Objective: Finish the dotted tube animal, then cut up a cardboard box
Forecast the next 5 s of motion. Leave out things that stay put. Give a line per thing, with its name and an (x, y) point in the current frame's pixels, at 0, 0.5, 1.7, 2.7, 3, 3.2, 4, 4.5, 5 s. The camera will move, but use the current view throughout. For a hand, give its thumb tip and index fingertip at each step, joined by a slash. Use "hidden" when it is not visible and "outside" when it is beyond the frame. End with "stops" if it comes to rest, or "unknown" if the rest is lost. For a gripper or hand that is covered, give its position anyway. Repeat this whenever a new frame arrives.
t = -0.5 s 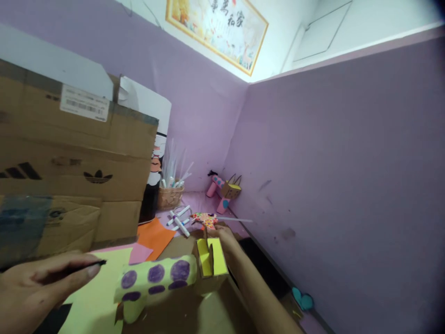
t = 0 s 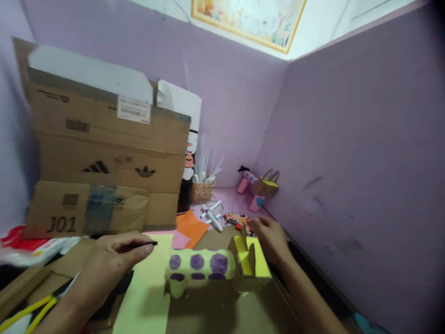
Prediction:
black paper fringe tail: (147, 244) (152, 249) (155, 251) (157, 259) (158, 265) (156, 257) (153, 259) (152, 251) (161, 255)
left hand: (153, 248)/(151, 250) (161, 249)/(162, 253) (163, 248)/(168, 256) (155, 261)/(159, 263) (157, 266)/(158, 270) (157, 261)/(158, 267) (160, 265)/(162, 268) (158, 248)/(167, 252) (157, 256)/(170, 255)
right hand: (255, 216)/(251, 221) (197, 294)/(185, 275) (180, 263)/(171, 255) (171, 260)/(166, 267) (169, 258)/(161, 263) (176, 254)/(167, 251) (167, 261)/(162, 264) (179, 250)/(171, 250) (178, 274)/(171, 249)

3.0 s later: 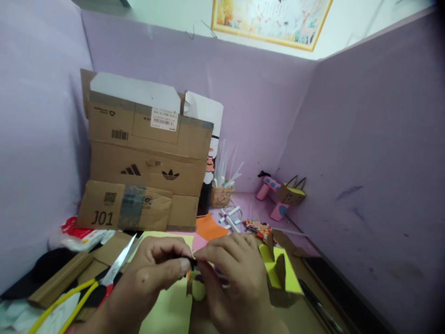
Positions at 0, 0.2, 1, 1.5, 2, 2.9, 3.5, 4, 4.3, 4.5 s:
black paper fringe tail: (189, 263) (186, 255) (184, 256) (181, 249) (188, 254) (193, 254) (194, 256) (193, 257) (191, 256) (188, 252)
left hand: (190, 263)/(191, 267) (190, 258)/(190, 264) (194, 262)/(196, 266) (189, 247)/(197, 251) (187, 254)/(198, 255) (180, 257)/(204, 253) (183, 261)/(205, 255) (187, 263)/(204, 263) (190, 247)/(197, 250) (184, 231)/(185, 213)
right hand: (203, 257)/(195, 260) (207, 254)/(199, 250) (200, 260)/(195, 261) (207, 250)/(201, 250) (206, 275)/(199, 249) (208, 275)/(202, 260) (207, 275)/(199, 261) (206, 277)/(198, 263) (207, 276)/(198, 267) (210, 274)/(204, 258)

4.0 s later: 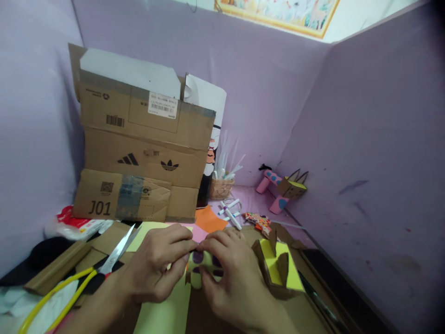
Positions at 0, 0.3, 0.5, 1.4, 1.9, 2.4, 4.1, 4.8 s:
yellow tube animal with purple dots: (232, 263) (232, 263) (232, 263) (232, 263) (232, 263) (232, 263) (232, 252) (243, 260)
black paper fringe tail: (193, 248) (190, 247) (187, 243) (190, 259) stops
left hand: (186, 254)/(203, 254) (189, 238)/(196, 241) (183, 222)/(184, 204) (177, 254)/(169, 260) (173, 281)/(151, 313) (156, 279)/(151, 286) (200, 290)/(205, 265) (207, 310)/(208, 281)

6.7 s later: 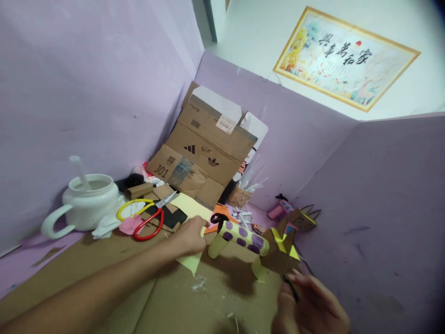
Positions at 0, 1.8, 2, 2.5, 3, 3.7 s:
red and yellow scissors: (151, 212) (151, 216) (158, 201) hidden hidden (194, 270)
left hand: (203, 241)/(207, 225) (146, 215)/(153, 207) (148, 201)/(156, 187) unknown
right hand: (285, 281)/(303, 275) (230, 213)/(228, 207) (231, 216)/(229, 212) (230, 214)/(228, 210) (219, 216)/(219, 205) (225, 217)/(220, 205)

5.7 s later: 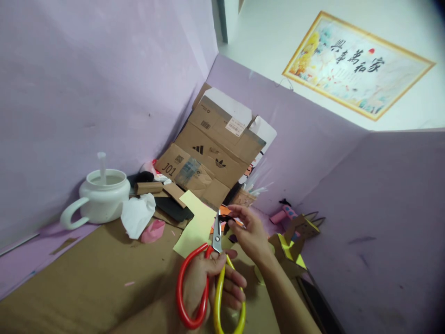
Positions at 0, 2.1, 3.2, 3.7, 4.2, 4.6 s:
red and yellow scissors: (213, 262) hidden hidden (179, 219) (173, 215) (170, 219)
right hand: (231, 221)/(228, 208) (228, 222)/(223, 220) (228, 223)/(223, 222) (248, 234)/(245, 216) (298, 293)/(305, 279) (275, 276)/(276, 253)

